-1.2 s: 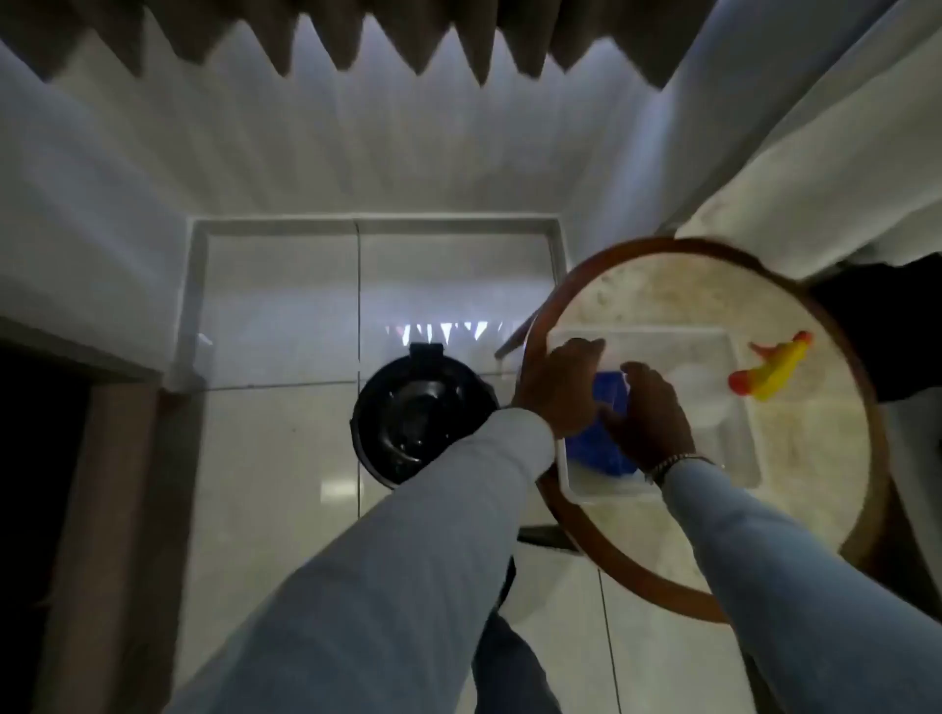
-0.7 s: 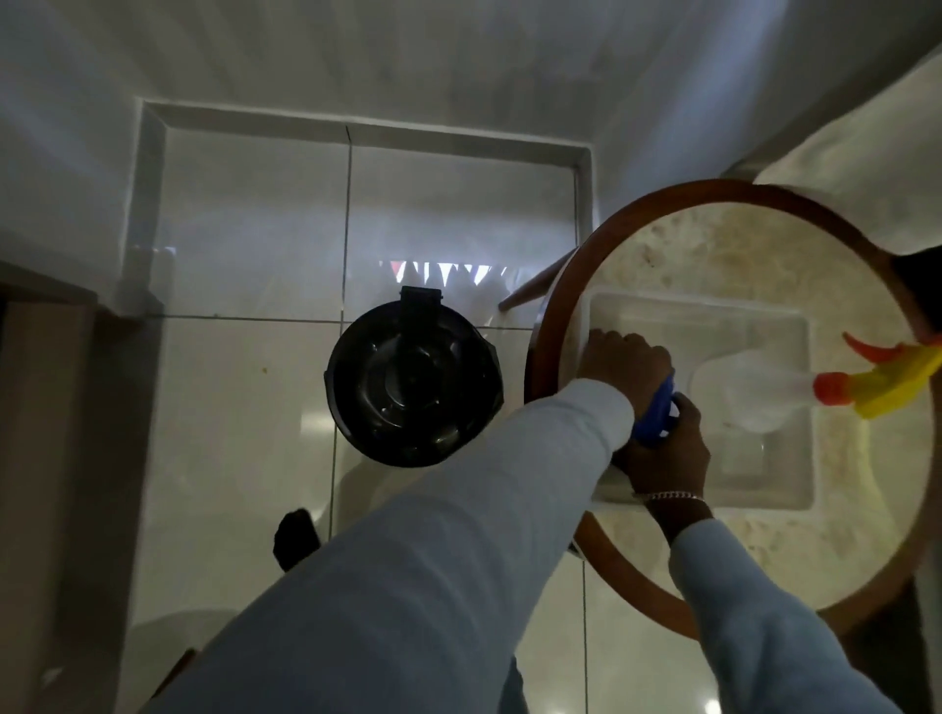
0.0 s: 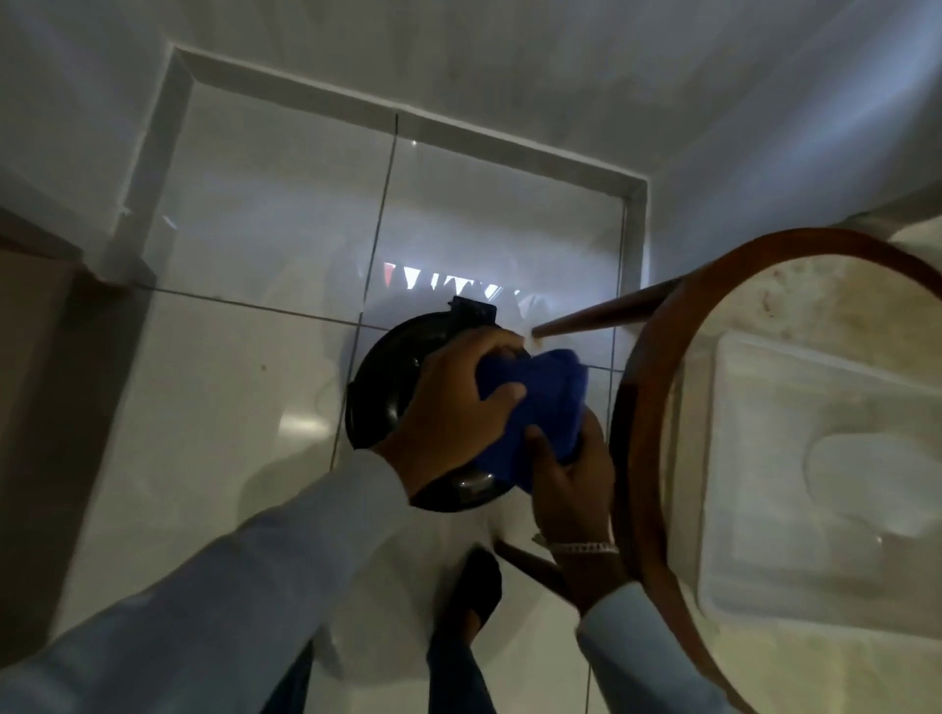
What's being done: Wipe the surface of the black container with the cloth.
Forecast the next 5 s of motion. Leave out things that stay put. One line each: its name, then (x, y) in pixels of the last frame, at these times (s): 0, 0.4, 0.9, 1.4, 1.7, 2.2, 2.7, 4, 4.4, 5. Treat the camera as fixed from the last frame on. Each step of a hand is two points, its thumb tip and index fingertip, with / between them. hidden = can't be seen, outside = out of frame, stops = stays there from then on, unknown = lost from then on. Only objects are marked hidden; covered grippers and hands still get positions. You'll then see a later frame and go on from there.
blue cloth: (533, 412) (503, 411) (501, 398) (496, 397) (493, 404) (489, 400) (456, 409) (439, 375) (430, 413) (451, 360)
left hand: (519, 384)/(523, 342) (441, 417)/(423, 337) (437, 456)/(439, 351) (439, 456)/(441, 350) (439, 456)/(441, 349) (438, 462)/(446, 355) (437, 454)/(445, 354) (427, 365)/(414, 332) (426, 443)/(432, 392) (450, 380)/(447, 331)
right hand: (533, 427)/(548, 407) (506, 413)/(557, 387) (490, 379)/(521, 359) (464, 374)/(492, 349) (474, 402)/(501, 375) (453, 381)/(487, 354) (430, 407)/(451, 377) (496, 385)/(519, 362) stops

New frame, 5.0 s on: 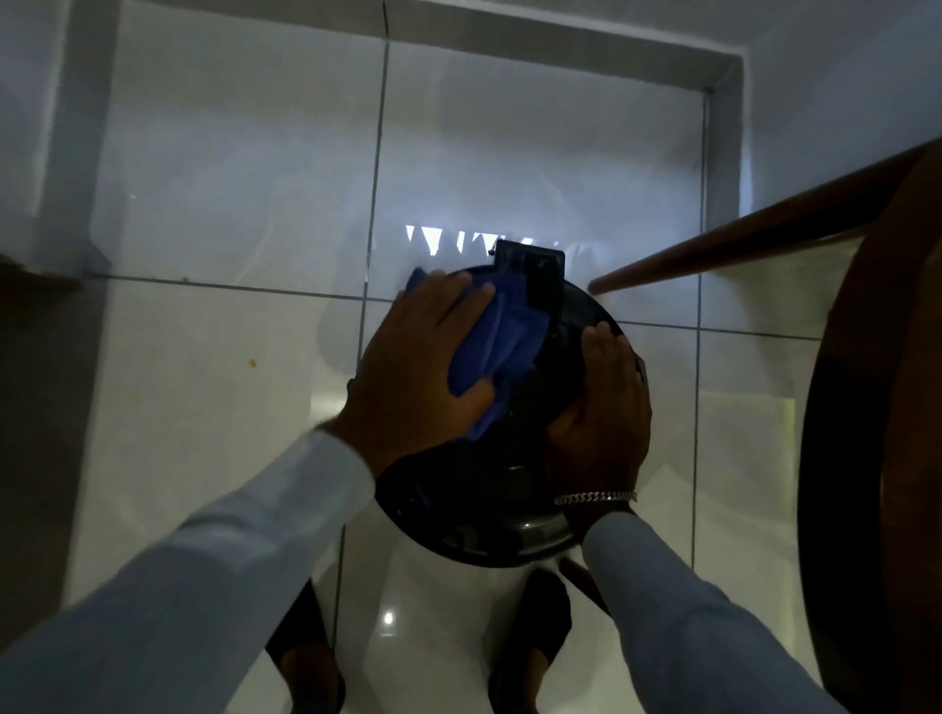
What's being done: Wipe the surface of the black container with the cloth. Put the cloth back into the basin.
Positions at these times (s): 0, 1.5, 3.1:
blue cloth: (483, 342) (485, 478) hidden
left hand: (485, 373)/(474, 294) (473, 489)/(470, 418) unknown

